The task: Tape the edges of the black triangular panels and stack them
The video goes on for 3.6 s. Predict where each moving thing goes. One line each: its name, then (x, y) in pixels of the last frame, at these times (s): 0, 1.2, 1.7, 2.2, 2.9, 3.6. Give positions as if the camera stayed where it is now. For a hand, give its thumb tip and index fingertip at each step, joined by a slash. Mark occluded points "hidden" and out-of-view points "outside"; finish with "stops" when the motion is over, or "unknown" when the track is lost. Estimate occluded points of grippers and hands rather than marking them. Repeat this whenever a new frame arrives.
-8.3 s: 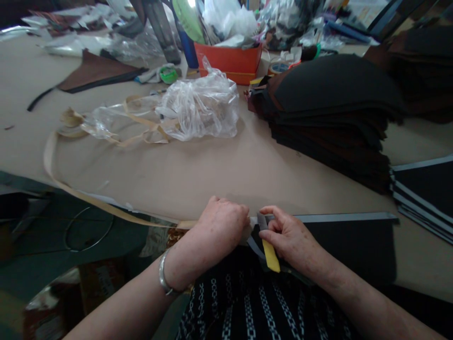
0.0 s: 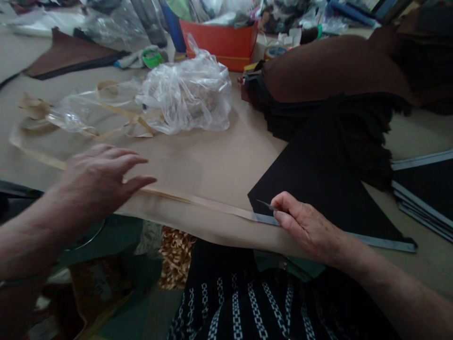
black triangular panel: (322, 179) (322, 179) (322, 179) (317, 188) (354, 252) (325, 231)
long tape strip with tan backing: (191, 200) (157, 197) (181, 201) (179, 196) (203, 182) (206, 200)
yellow-handled knife: (268, 205) (264, 241) (385, 181) (363, 171) (408, 283) hidden
left hand: (170, 182)/(165, 170) (254, 231)/(252, 241) (262, 228)/(263, 236) (261, 215)/(260, 220) (296, 199)/(287, 205) (273, 237)/(276, 239)
right hand: (276, 215)/(269, 215) (261, 228)/(251, 211) (385, 187)/(371, 189) (357, 181)/(358, 187) (400, 272)/(391, 278) (356, 308)/(350, 308)

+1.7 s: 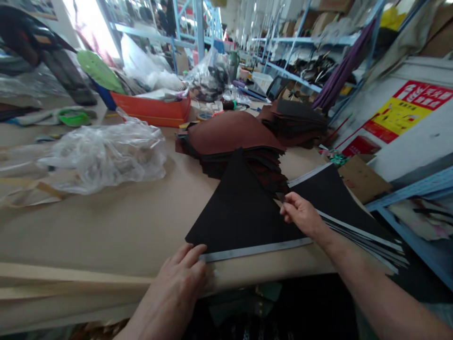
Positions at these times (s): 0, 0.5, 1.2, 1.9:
black triangular panel: (242, 215) (245, 216) (272, 263) (258, 252)
long tape strip with tan backing: (92, 278) (92, 273) (124, 246) (132, 264)
yellow-handled knife: (281, 200) (274, 194) (314, 272) hidden
left hand: (200, 273)/(204, 282) (202, 258)/(203, 264) (228, 231)/(224, 239) (215, 278)/(221, 279)
right hand: (281, 204)/(277, 207) (273, 202)/(275, 206) (306, 266)/(307, 274) (294, 317)/(291, 321)

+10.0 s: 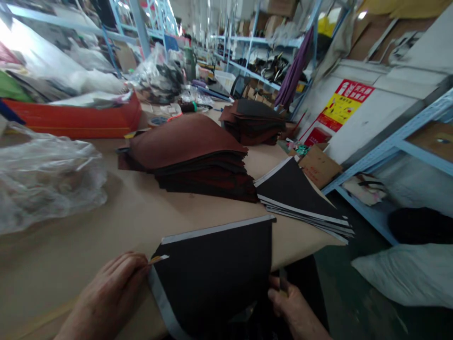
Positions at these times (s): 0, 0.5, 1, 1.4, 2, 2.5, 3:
black triangular panel: (216, 274) (289, 198) (292, 189) (286, 196) stops
black triangular panel with brown back: (184, 142) (184, 142) (184, 142) (184, 142) (169, 136) (229, 68) hidden
long tape strip with tan backing: (157, 259) (110, 283) (29, 323) (3, 338) outside outside outside
yellow-handled knife: (283, 282) (345, 154) (308, 159) (205, 148) (199, 153) (290, 65) hidden
right hand: (270, 289)/(262, 289) (318, 164)/(312, 162) (289, 157)/(288, 158) (205, 155)/(203, 146) (200, 153)/(200, 150) (261, 81)/(261, 89) unknown

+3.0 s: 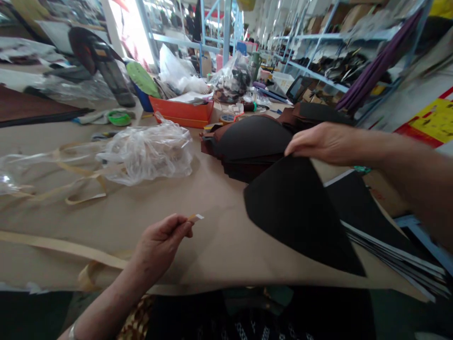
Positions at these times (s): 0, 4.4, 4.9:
long tape strip with tan backing: (103, 258) (137, 265) (149, 263)
yellow-handled knife: hidden (336, 247) (283, 259)

